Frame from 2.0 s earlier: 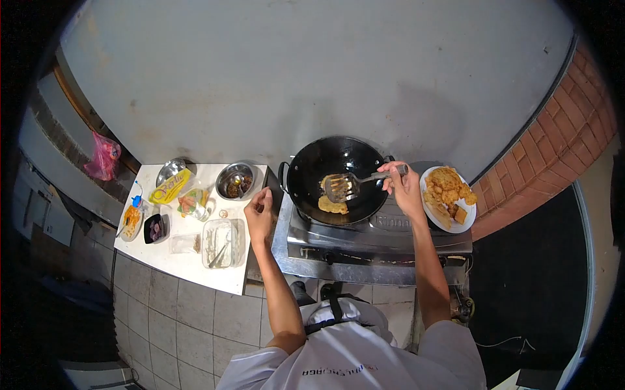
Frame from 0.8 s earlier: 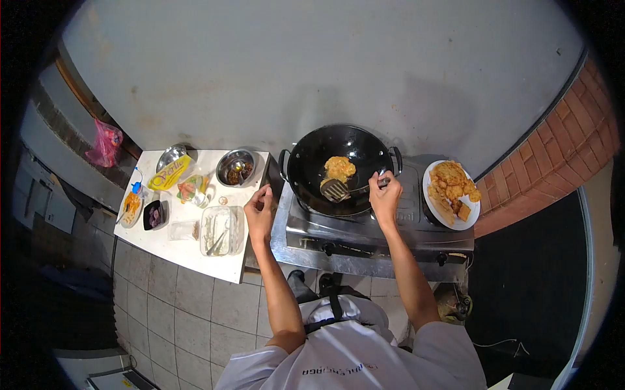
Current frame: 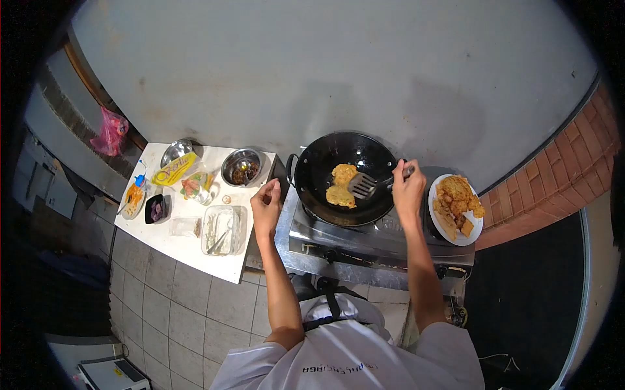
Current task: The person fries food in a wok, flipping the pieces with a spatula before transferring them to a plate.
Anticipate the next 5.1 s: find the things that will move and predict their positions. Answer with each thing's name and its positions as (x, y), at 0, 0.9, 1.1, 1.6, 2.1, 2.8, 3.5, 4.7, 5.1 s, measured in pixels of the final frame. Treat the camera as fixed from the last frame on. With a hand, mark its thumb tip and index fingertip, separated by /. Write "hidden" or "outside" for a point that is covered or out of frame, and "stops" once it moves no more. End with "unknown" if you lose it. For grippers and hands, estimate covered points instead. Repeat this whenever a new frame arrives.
slotted metal spatula: (376, 182) (360, 194) (359, 192) (345, 174) (333, 180) (358, 203) (352, 200) (354, 203) (358, 197)
oval golden fritter: (340, 197) (327, 187) (327, 183) (323, 173) (335, 188) stops
left hand: (279, 184)/(278, 180) (275, 162)/(274, 160) (279, 158)/(279, 156) (282, 149)/(282, 147) (270, 152)/(272, 149) (273, 156)/(273, 152) (282, 164)/(280, 161) (289, 162)/(289, 159) (284, 163)/(283, 158)
right hand: (399, 162)/(403, 172) (391, 178)/(389, 186) (387, 185)/(386, 190) (360, 180)/(360, 181) (345, 199)/(347, 194) (389, 193)/(387, 202) (375, 191)/(375, 204) (375, 199)/(373, 216) (378, 195)/(369, 209)

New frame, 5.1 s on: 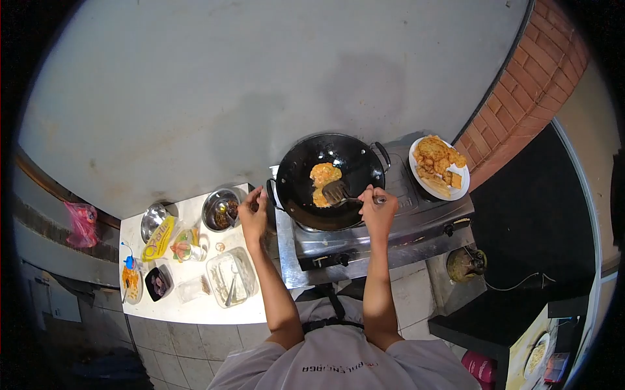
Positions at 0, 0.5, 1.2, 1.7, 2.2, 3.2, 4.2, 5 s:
slotted metal spatula: (350, 197) (345, 204) (343, 202) (343, 202) (343, 202) (360, 160) (340, 174) (312, 179)
round orange-brown fritter: (325, 175) (325, 175) (325, 175) (325, 175) (325, 175) (325, 175) (304, 179) (296, 187)
left hand: (265, 192)/(261, 188) (270, 191)/(266, 187) (267, 193)/(261, 187) (268, 193)/(263, 193) (265, 193)/(261, 193) (260, 201)/(254, 197) (249, 202)/(245, 201) (243, 203)/(241, 203)
right hand: (369, 187)/(365, 204) (362, 194)/(364, 207) (362, 193)/(363, 204) (362, 191)/(363, 202) (361, 191)/(363, 202) (367, 153)/(372, 158) (368, 149)/(359, 163) (314, 185)/(319, 188)

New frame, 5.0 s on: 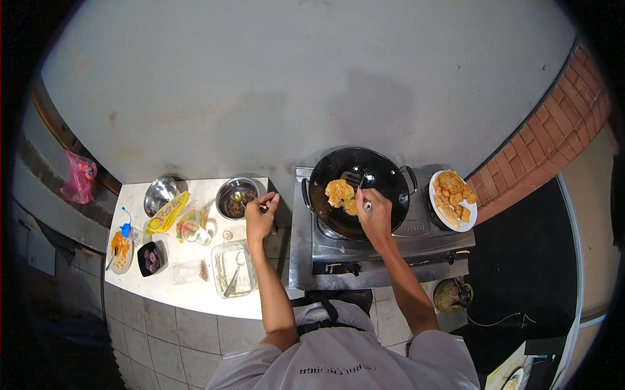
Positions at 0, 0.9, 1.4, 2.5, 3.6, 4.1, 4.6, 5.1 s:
slotted metal spatula: (357, 187) (380, 201) (392, 211) (366, 204) (390, 173) (395, 171) (376, 189) (388, 206)
round orange-brown fritter: (339, 191) (347, 209) (347, 209) (344, 194) (361, 176) (360, 186) (355, 188) (355, 188)
left hand: (278, 196)/(272, 195) (285, 198)/(280, 196) (292, 198)/(287, 197) (297, 196)/(291, 193) (291, 197)/(286, 194) (297, 195)/(291, 192) (302, 194)/(298, 191) (306, 189)/(301, 187)
right hand: (359, 193)/(361, 197) (393, 208)/(392, 211) (403, 196)/(402, 207) (386, 191)/(379, 200) (412, 145)/(408, 154) (422, 148)/(416, 157) (393, 179)/(389, 187) (412, 201)/(406, 204)

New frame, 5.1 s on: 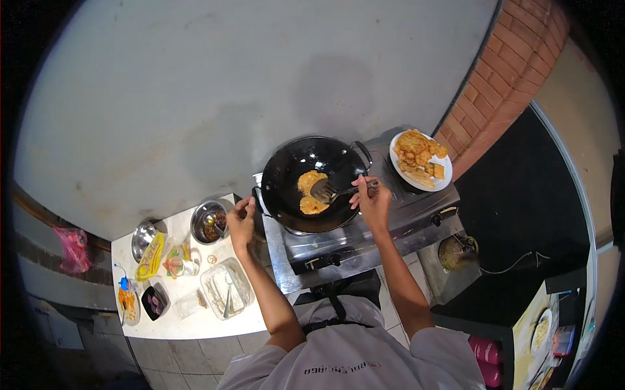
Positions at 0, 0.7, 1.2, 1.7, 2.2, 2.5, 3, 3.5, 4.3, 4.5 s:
slotted metal spatula: (339, 191) (335, 196) (338, 192) (343, 189) (339, 208) (348, 204) (338, 192) (332, 177) (333, 185) (339, 182)
left hand: (253, 199)/(251, 198) (266, 195)/(262, 191) (270, 206)/(263, 200) (260, 228)/(257, 221) (242, 211)/(243, 204) (254, 207)/(250, 198) (254, 209)/(248, 206) (252, 216)/(246, 212) (266, 211)/(257, 207) (268, 214)/(261, 212)
right hand: (362, 179)/(358, 183) (346, 187)/(350, 194) (343, 180)/(345, 185) (362, 182)/(357, 188) (366, 205)/(361, 208) (373, 204)/(367, 206) (358, 181)/(354, 186) (349, 168)/(344, 172) (347, 175)/(345, 176) (355, 174)/(351, 177)

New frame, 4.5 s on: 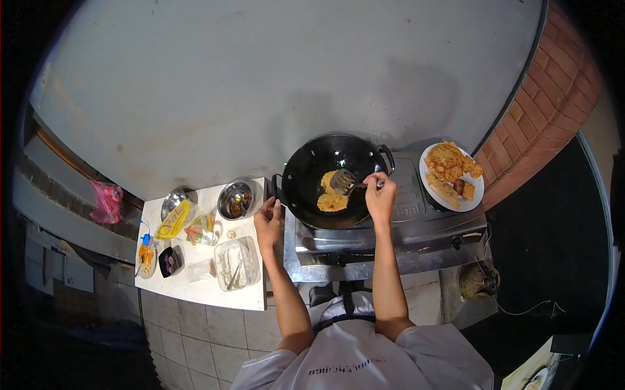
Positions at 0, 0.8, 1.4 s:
right hand: (371, 177)/(368, 180) (370, 178)/(367, 190) (368, 157)/(367, 171)

